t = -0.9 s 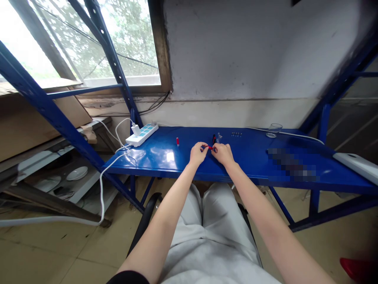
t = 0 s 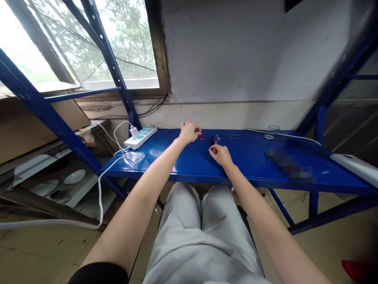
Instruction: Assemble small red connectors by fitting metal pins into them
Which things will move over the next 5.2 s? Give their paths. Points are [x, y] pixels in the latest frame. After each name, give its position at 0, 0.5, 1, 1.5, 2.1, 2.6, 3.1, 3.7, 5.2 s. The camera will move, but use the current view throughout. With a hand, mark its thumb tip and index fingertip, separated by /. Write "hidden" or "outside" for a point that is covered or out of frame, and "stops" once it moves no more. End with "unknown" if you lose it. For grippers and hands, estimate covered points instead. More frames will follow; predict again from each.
red connector sleeve: [201, 136] [182, 144] stops
black connector sleeve: hidden hidden hidden hidden hidden hidden hidden [213, 141] [202, 147]
left hand: [199, 134]/[200, 134] [181, 140]/[182, 140] [179, 141]/[180, 140] [179, 140]/[180, 141] [178, 141]/[180, 140] [179, 141]/[180, 140] [198, 136]/[200, 135] [212, 148]/[215, 140] [200, 148]/[198, 148]
right hand: [211, 150]/[210, 150] [212, 151]/[210, 152] [212, 151]/[210, 153] [211, 151]/[210, 153] [211, 151]/[210, 153] [211, 152]/[210, 153] [221, 147]/[220, 149] [222, 146]/[221, 147] [217, 150]/[214, 146]

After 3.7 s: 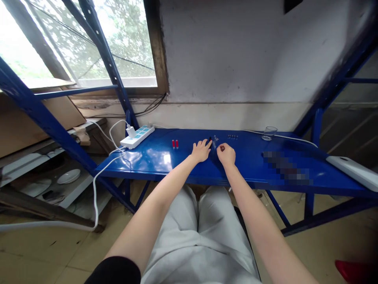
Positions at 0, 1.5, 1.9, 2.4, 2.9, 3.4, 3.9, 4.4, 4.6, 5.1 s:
black connector sleeve: [211, 142] [200, 147] [199, 148] [198, 147] [199, 147] [203, 148] [205, 148] stops
left hand: [210, 149]/[212, 140] [197, 148]/[196, 148] [197, 149]/[196, 149] [197, 149]/[196, 148] [196, 149]/[195, 148] [200, 150]/[200, 146] [201, 150]/[201, 146] [203, 150]/[202, 148] stops
right hand: [220, 147]/[218, 148] [215, 151]/[211, 147] [215, 151]/[211, 148] [209, 149]/[208, 148] [212, 146]/[212, 147] [211, 146]/[211, 147] [212, 146]/[211, 146] [212, 148]/[209, 146] [211, 152]/[208, 145] [209, 156]/[206, 146]

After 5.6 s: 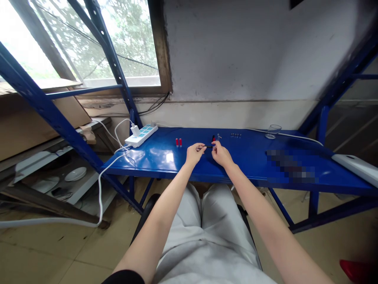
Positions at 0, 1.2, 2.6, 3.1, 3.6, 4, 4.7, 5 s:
black connector sleeve: [209, 147] [184, 141] stops
left hand: [206, 148]/[205, 146] [184, 138]/[185, 138] [183, 138]/[184, 138] [183, 139]/[184, 138] [183, 139]/[184, 138] [189, 133]/[189, 131] [214, 146]/[216, 136] [212, 143]/[215, 139]
right hand: [214, 151]/[211, 143] [215, 151]/[211, 144] [215, 150]/[211, 145] [215, 150]/[211, 145] [215, 150]/[211, 145] [217, 149]/[213, 145] [224, 146]/[220, 146] [222, 147]/[218, 146]

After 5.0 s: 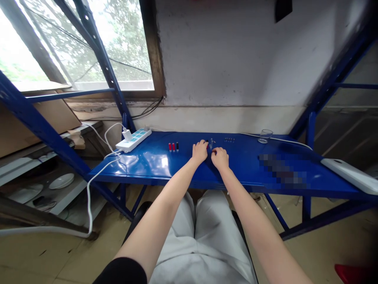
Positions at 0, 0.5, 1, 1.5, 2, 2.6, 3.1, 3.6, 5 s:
red connector sleeve: [201, 146] [199, 146] [198, 149] [198, 150] [197, 149] [197, 149] [202, 150] [206, 151] [180, 147]
metal connector pin: hidden [209, 145] [209, 145] [207, 145] [203, 149] [203, 150] hidden hidden hidden
left hand: [205, 148]/[209, 144] [198, 147]/[197, 146] [196, 150]/[195, 149] [195, 151]/[194, 150] [193, 151]/[193, 149] [193, 150]/[193, 147] [200, 151]/[199, 149] [203, 151]/[202, 151] [179, 143]/[181, 144]
right hand: [215, 153]/[211, 151] [207, 152]/[208, 149] [205, 151]/[208, 148] [206, 152]/[205, 151] [209, 148]/[208, 149] [207, 148]/[207, 150] [208, 148]/[206, 148] [210, 148]/[208, 147] [209, 151]/[208, 148]

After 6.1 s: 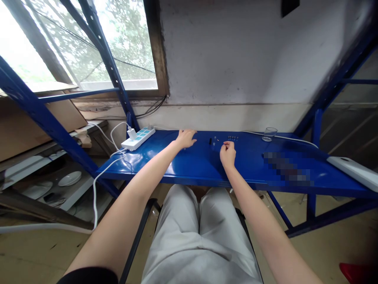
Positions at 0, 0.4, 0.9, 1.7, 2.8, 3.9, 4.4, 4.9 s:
black connector sleeve: [211, 141] [210, 140] [206, 143] [197, 148] [197, 148] [199, 152] [194, 147] [188, 145]
metal connector pin: [214, 144] [214, 144] [214, 144] hidden [206, 147] hidden hidden hidden
left hand: [196, 141]/[197, 133] [210, 148]/[211, 136] [211, 143]/[212, 141] [198, 149]/[197, 149] [195, 149]/[194, 148] [197, 149]/[197, 146] [177, 146]/[178, 144] [176, 148]/[176, 146]
right hand: [225, 146]/[224, 144] [227, 147]/[225, 143] [227, 147]/[223, 144] [209, 146]/[210, 144] [211, 144]/[212, 146] [201, 153]/[201, 152] [195, 151]/[195, 150] [188, 150]/[189, 149]

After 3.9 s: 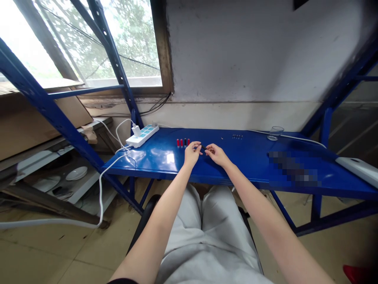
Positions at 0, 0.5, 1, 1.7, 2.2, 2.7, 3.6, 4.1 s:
black connector sleeve: [204, 149] [199, 145] [192, 143] stops
left hand: [201, 146]/[201, 144] [181, 143]/[183, 141] [181, 145]/[181, 143] [186, 142]/[190, 145] [202, 145]/[202, 151] [186, 142]/[189, 146] [182, 143]/[186, 146] [183, 143]/[186, 146]
right hand: [205, 151]/[206, 150] [199, 149]/[199, 147] [192, 147]/[193, 146] [218, 143]/[219, 138] [255, 149]/[267, 143] [233, 146]/[231, 143] [192, 149]/[194, 147] [192, 148]/[193, 148]

